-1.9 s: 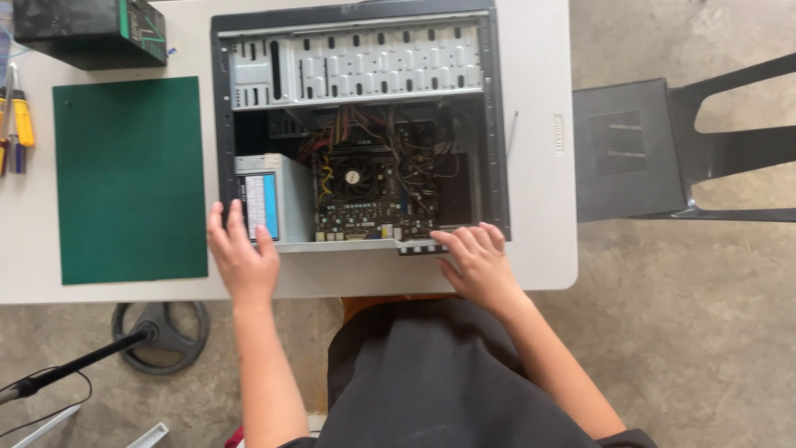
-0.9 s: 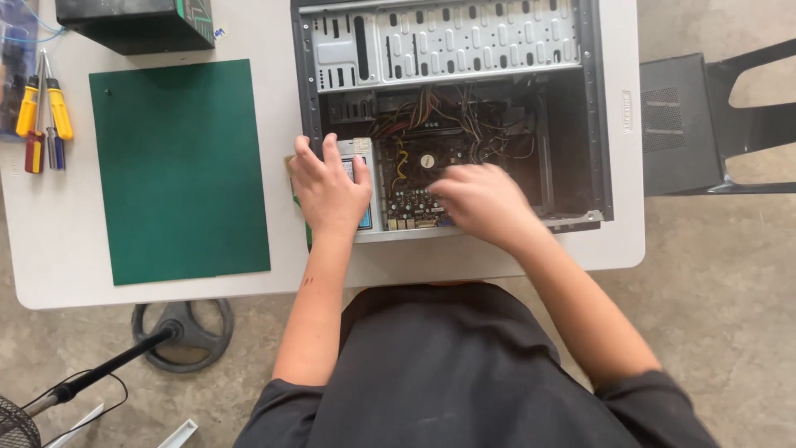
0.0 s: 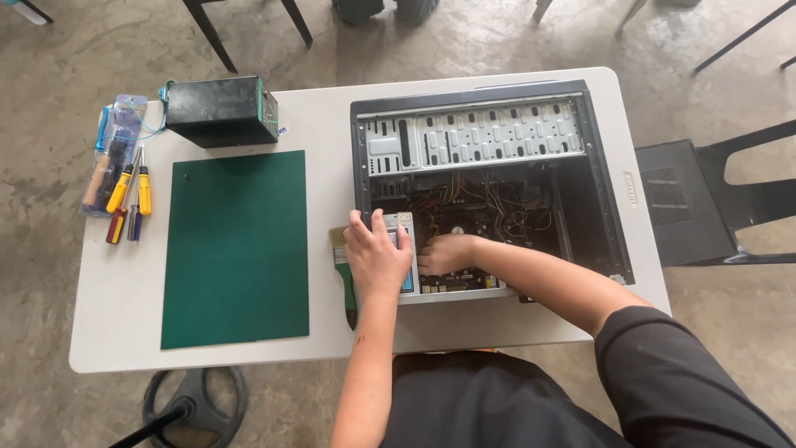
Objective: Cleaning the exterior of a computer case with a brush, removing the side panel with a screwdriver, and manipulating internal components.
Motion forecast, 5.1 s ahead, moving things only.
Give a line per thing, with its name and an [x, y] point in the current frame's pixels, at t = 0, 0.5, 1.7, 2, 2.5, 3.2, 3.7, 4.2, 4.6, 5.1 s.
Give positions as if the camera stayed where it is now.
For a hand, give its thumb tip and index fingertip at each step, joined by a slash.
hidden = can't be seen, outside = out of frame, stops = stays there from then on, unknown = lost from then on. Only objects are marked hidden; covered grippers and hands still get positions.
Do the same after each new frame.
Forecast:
left hand: [398, 233]/[379, 216] [397, 232]/[379, 216] [395, 226]/[377, 213] [395, 226]/[378, 212] [393, 222]/[376, 210] [417, 220]/[412, 204] [491, 204]/[458, 198] [486, 213]/[457, 201] stops
right hand: [426, 263]/[429, 265] [427, 264]/[428, 265] [425, 259]/[419, 260] [421, 265]/[421, 261] [447, 262]/[436, 256] [470, 188]/[475, 178] [471, 181]/[471, 172] [472, 186]/[467, 176] [470, 182]/[466, 173] [465, 183]/[470, 180]

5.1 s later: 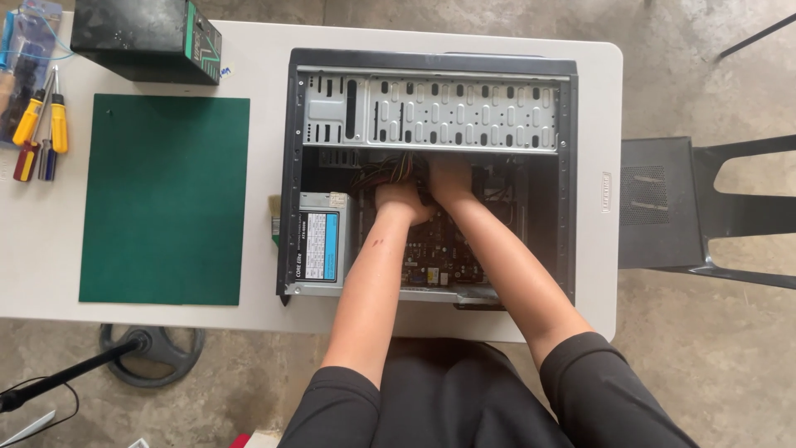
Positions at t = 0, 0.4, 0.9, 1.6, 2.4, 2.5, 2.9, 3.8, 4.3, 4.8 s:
left hand: [439, 209]/[414, 189] [439, 209]/[417, 191] [435, 207]/[416, 193] [440, 208]/[416, 194] [409, 178]/[415, 160] [411, 179]/[416, 161] [411, 176]/[414, 161] [430, 187]/[424, 182] [424, 168]/[430, 166] [437, 176]/[437, 175]
right hand: [424, 172]/[431, 168] [422, 168]/[426, 165] [419, 169]/[423, 164] [421, 169]/[420, 168] [437, 171]/[428, 154] [439, 173]/[429, 154] [436, 170]/[427, 156] [438, 165]/[439, 163] [439, 164]/[442, 161] [460, 158]/[463, 158]

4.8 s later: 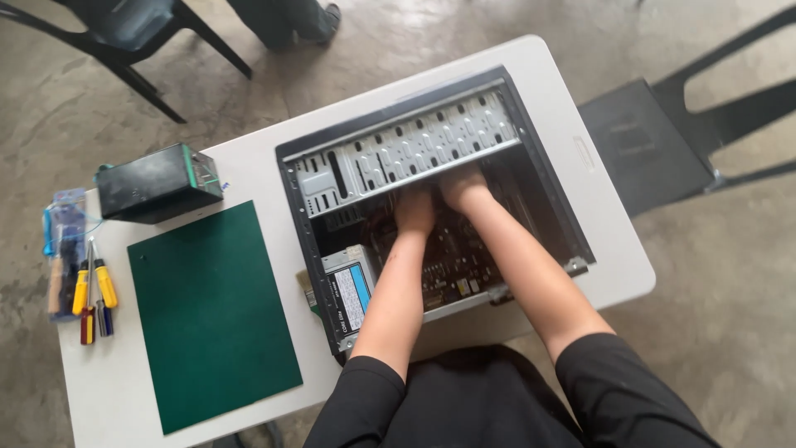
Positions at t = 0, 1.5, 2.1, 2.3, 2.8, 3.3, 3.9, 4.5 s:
left hand: [429, 199]/[429, 199] [405, 230]/[402, 218] [414, 216]/[418, 218] [420, 205]/[424, 206] [423, 202]/[429, 199] [415, 209]/[423, 202] [406, 226]/[410, 211] [412, 241]/[417, 225]
right hand: [440, 177]/[444, 175] [441, 180]/[443, 189] [430, 182]/[432, 185] [429, 170]/[430, 175] [436, 175]/[436, 181] [430, 183]/[431, 189] [430, 181]/[432, 185] [509, 224]/[501, 208]

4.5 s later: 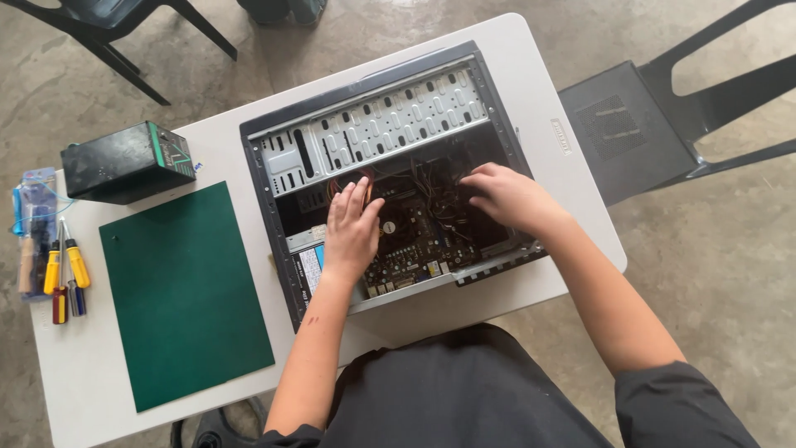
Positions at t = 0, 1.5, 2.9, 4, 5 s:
left hand: [378, 219]/[382, 203] [466, 235]/[473, 239] [478, 240]/[490, 243] [489, 239]/[504, 245] [432, 166]/[431, 170]
right hand: [473, 201]/[467, 186] [501, 188]/[496, 175] [494, 197]/[498, 181] [494, 195]/[499, 182] [462, 155]/[467, 155]

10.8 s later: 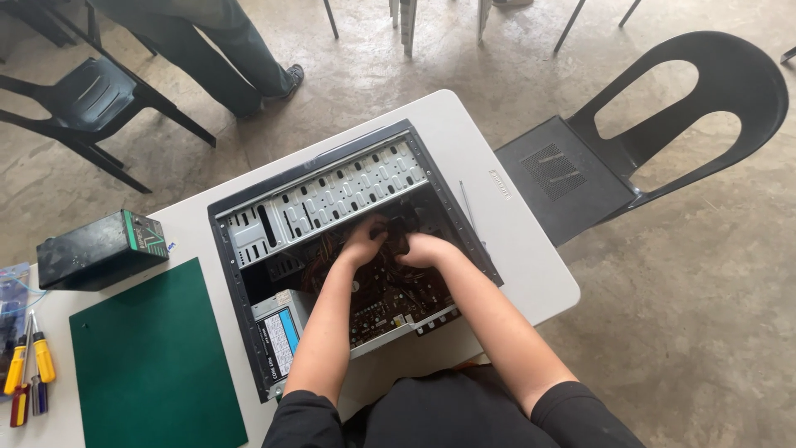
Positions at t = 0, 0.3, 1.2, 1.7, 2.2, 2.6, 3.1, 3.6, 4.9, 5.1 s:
black SATA cable: hidden hidden [534, 269] [306, 308] outside outside [46, 397] [64, 390] stops
left hand: [387, 232]/[389, 219] [390, 247]/[393, 223] [425, 275]/[442, 243] [268, 321]/[284, 312] outside outside outside/[1, 396] [112, 368]/[96, 355] [424, 241]/[421, 249] [428, 238]/[425, 242]
right hand: [390, 259]/[402, 252] [412, 251]/[408, 251] [553, 172]/[555, 154] [332, 306]/[335, 270] [288, 391]/[281, 361] [298, 383]/[288, 359] [294, 382]/[286, 358] [314, 355]/[303, 336] [441, 275]/[438, 268] [425, 225]/[401, 186]

